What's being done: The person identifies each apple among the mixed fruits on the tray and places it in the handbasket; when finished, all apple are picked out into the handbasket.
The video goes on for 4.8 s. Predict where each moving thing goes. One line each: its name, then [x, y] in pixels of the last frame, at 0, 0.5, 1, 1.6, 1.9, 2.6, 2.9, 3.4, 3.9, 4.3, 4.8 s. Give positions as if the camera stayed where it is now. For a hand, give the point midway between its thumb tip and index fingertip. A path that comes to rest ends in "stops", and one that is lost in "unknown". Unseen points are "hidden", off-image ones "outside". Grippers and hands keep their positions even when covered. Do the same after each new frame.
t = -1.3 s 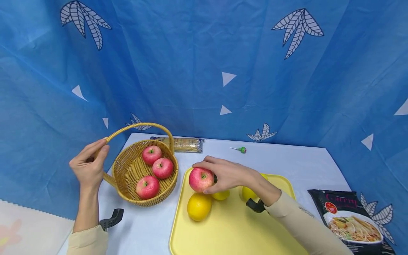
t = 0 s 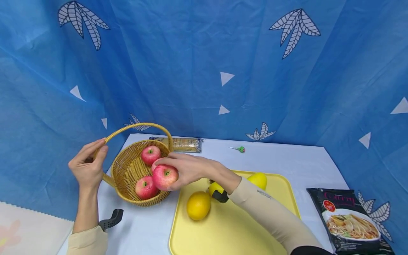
red apple: [165, 176] [154, 172] [145, 169] [139, 172] [136, 170] [127, 175] [127, 175] [130, 175] stops
right hand: [159, 180] [147, 173] [139, 171] [133, 173] [130, 172] [120, 176] [121, 175] [125, 176] stops

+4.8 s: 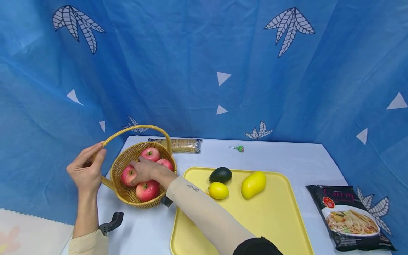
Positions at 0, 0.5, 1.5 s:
right hand: [126, 176] [122, 172] [143, 172]

